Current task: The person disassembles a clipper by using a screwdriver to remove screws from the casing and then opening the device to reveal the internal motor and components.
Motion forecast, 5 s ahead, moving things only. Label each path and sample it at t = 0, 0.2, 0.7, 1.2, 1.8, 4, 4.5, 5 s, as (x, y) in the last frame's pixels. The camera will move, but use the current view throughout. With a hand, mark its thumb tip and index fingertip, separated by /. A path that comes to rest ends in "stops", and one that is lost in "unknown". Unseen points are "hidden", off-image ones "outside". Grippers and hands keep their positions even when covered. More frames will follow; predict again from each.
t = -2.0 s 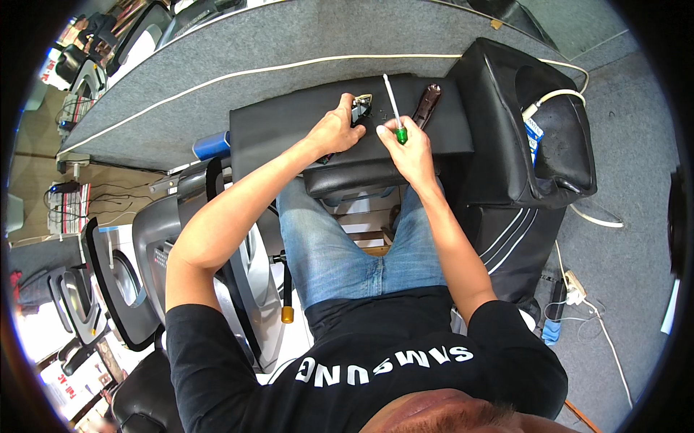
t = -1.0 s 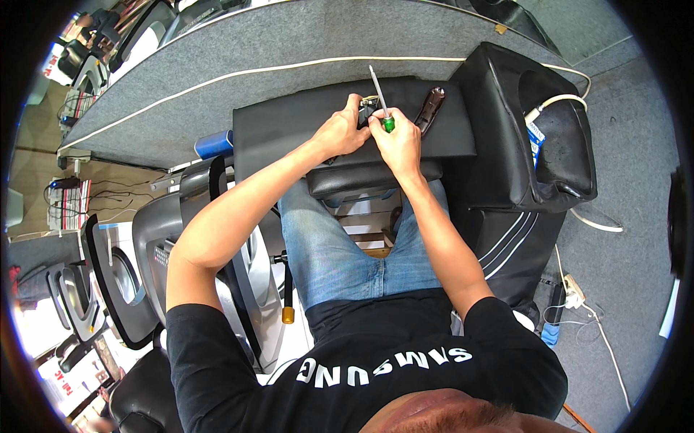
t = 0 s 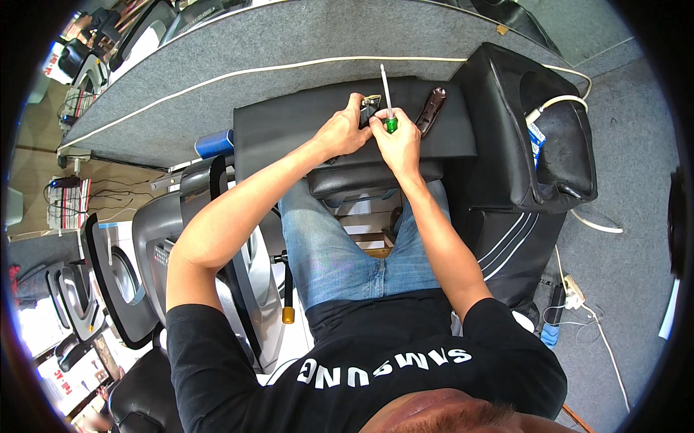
black hair clipper with blue battery: (363, 116) (363, 114) (347, 114) (348, 116) (364, 127) (366, 142) stops
green-handled screwdriver: (389, 110) (396, 111) (399, 117) (408, 119) (401, 118) (388, 124) (419, 116) (452, 118)
small black motor cover: hidden hidden hidden hidden (376, 106) (382, 116) (410, 111) (443, 115)
left hand: (372, 128)/(360, 103) (369, 124)/(357, 99) (367, 110)/(347, 99) (372, 105)/(350, 99) (365, 86)/(378, 104) (370, 97)/(380, 113) (372, 94)/(383, 115) (382, 101)/(382, 112)
right hand: (373, 118)/(380, 118) (380, 117)/(387, 117) (394, 123)/(401, 122) (401, 123)/(407, 124) (378, 127)/(390, 103) (380, 135)/(393, 112) (406, 122)/(419, 108) (446, 124)/(462, 117)

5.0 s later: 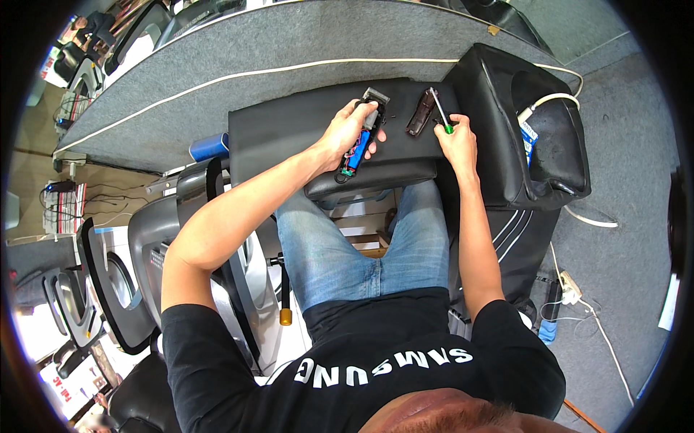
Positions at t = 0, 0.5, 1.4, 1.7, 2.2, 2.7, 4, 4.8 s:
green-handled screwdriver: (445, 119) (445, 116) (414, 85) (411, 91) (405, 98) stops
small black motor cover: (436, 116) hidden hidden hidden (436, 89) stops
left hand: (375, 102)/(376, 114) (365, 95)/(379, 112) (341, 85)/(378, 112) (354, 96)/(385, 124) (356, 101)/(389, 128) (360, 102)/(388, 122) (360, 103)/(392, 136) (344, 99)/(383, 118)
right hand: (439, 125)/(455, 118) (436, 119)/(451, 109) (404, 94)/(411, 94) (399, 100)/(396, 99) (395, 110)/(393, 111) (396, 109)/(398, 113) (396, 111)/(397, 113) (398, 107)/(392, 101)

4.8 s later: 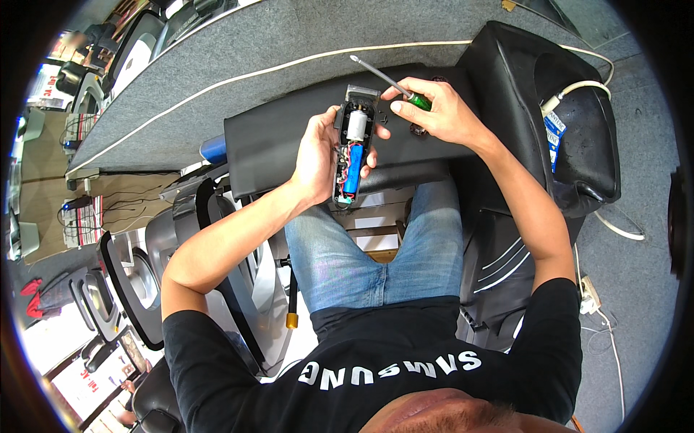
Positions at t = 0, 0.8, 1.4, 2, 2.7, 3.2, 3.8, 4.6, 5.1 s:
black hair clipper with blue battery: (354, 146) (360, 139) (362, 139) (368, 142) (370, 149) (337, 127) (354, 130) (367, 136) (374, 147)
green-handled screwdriver: (402, 91) (413, 78) (414, 77) (409, 87) (413, 90) (466, 53) (466, 104) (476, 114) (442, 125)
small black motor cover: (439, 80) (439, 80) (439, 80) (439, 80) (439, 80) (439, 80) (445, 91) (452, 106) (404, 116)
left hand: (330, 103)/(378, 120) (342, 101)/(375, 93) (354, 109)/(375, 97) (364, 116)/(377, 100) (368, 117)/(380, 111) (309, 85)/(333, 98) (335, 85)/(353, 94) (340, 91)/(384, 99) (385, 138)/(389, 115)
right hand: (394, 107)/(389, 98) (400, 90)/(398, 85) (401, 88)/(399, 83) (396, 100)/(395, 94) (400, 102)/(403, 102) (447, 47)/(455, 68) (450, 106)/(467, 97) (444, 114)/(467, 97) (399, 134)/(418, 90)

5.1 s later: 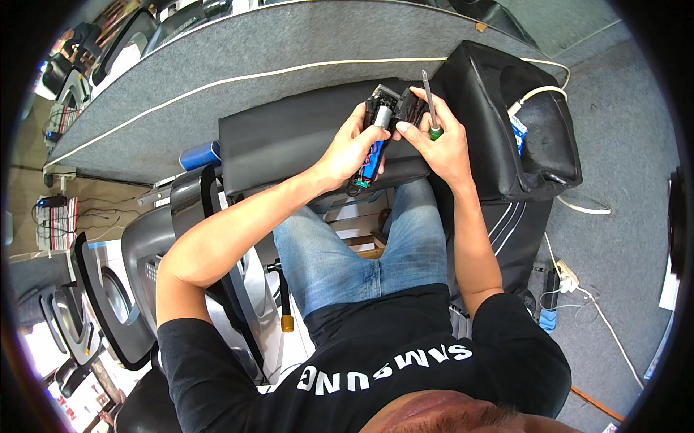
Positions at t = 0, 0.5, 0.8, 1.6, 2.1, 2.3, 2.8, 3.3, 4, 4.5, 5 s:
black hair clipper with blue battery: (374, 140) (374, 142) (373, 142) (373, 138) (378, 140) (380, 140) (379, 141) (377, 142) (376, 141) (328, 114) (338, 118)
green-handled screwdriver: (433, 119) (422, 125) (417, 127) (427, 135) (417, 144) (420, 144) (418, 142) (417, 144) (415, 145) (415, 142) (400, 116)
small black motor cover: (410, 106) (399, 114) (391, 116) (382, 112) (383, 121) (386, 122) (385, 121) (381, 118) (379, 115) (319, 86) (333, 92)
left hand: (386, 130)/(386, 114) (373, 124)/(383, 104) (370, 118)/(383, 103) (393, 123)/(381, 104) (395, 134)/(382, 100) (395, 135)/(383, 101) (390, 132)/(381, 104) (387, 125)/(383, 106) (384, 122)/(385, 114) (303, 79)/(338, 99) (311, 79)/(347, 105)
right hand: (399, 126)/(412, 91) (391, 134)/(403, 96) (384, 138)/(397, 102) (399, 127)/(410, 101) (394, 132)/(389, 119) (398, 132)/(390, 123) (395, 129)/(387, 119) (394, 134)/(387, 123) (391, 136)/(385, 123) (392, 133)/(390, 128) (393, 118)/(393, 113)

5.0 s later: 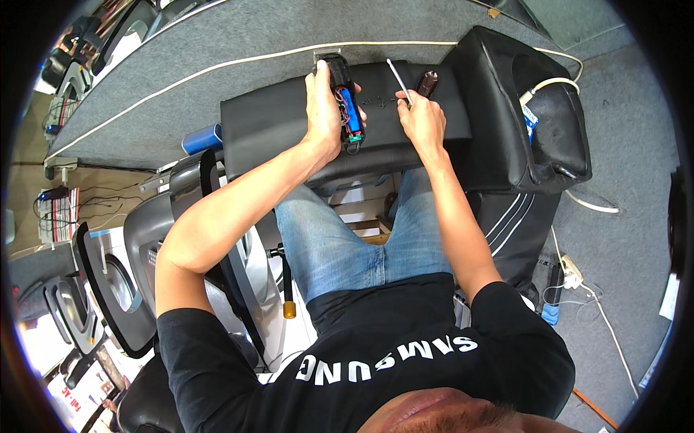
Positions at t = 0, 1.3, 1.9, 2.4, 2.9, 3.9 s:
black hair clipper with blue battery: (344, 101) (356, 101) (359, 103) (370, 106) stops
green-handled screwdriver: (409, 100) (396, 95) (411, 91) (427, 95) (419, 95) (417, 103)
small black motor cover: (338, 74) (354, 71) (358, 73) (373, 84) stops
left hand: (315, 60)/(354, 87) (348, 70)/(355, 74) (359, 84)/(359, 73) (375, 102)/(371, 76) (378, 102)/(370, 74) (383, 102)/(372, 80)

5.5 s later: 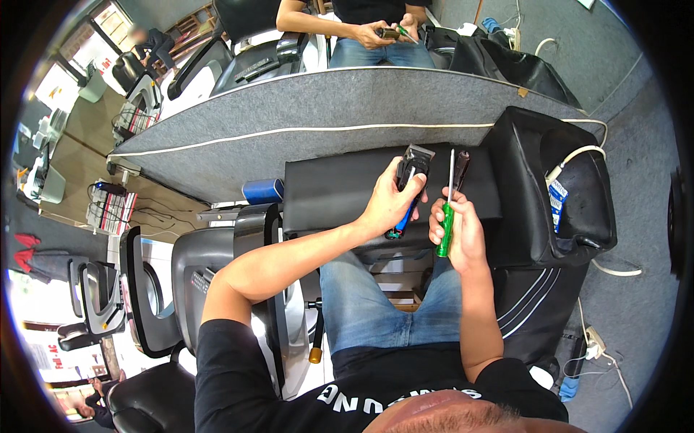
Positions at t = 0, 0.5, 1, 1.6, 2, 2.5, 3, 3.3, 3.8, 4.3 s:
black hair clipper with blue battery: (408, 191) (402, 182) (407, 181) (410, 181) (411, 181) (411, 181) (410, 179) (413, 181) (414, 179) (410, 174)
green-handled screwdriver: (449, 205) (448, 226) (449, 224) (455, 221) (458, 220) (456, 220) (455, 219) stops
left hand: (423, 174)/(419, 173) (416, 167)/(409, 163) (422, 177)/(412, 161) (424, 180)/(416, 163) (424, 183)/(417, 164) (422, 181)/(413, 155) (420, 181)/(412, 157) (424, 186)/(415, 155) (423, 185)/(414, 155) (420, 179)/(410, 152)
right hand: (449, 199)/(443, 188) (445, 239)/(447, 209) (447, 243)/(446, 211) (454, 241)/(453, 210) (462, 237)/(457, 205) (459, 238)/(456, 205) (456, 238)/(455, 205) (454, 245)/(452, 216) (453, 235)/(465, 235) (456, 229)/(464, 230)

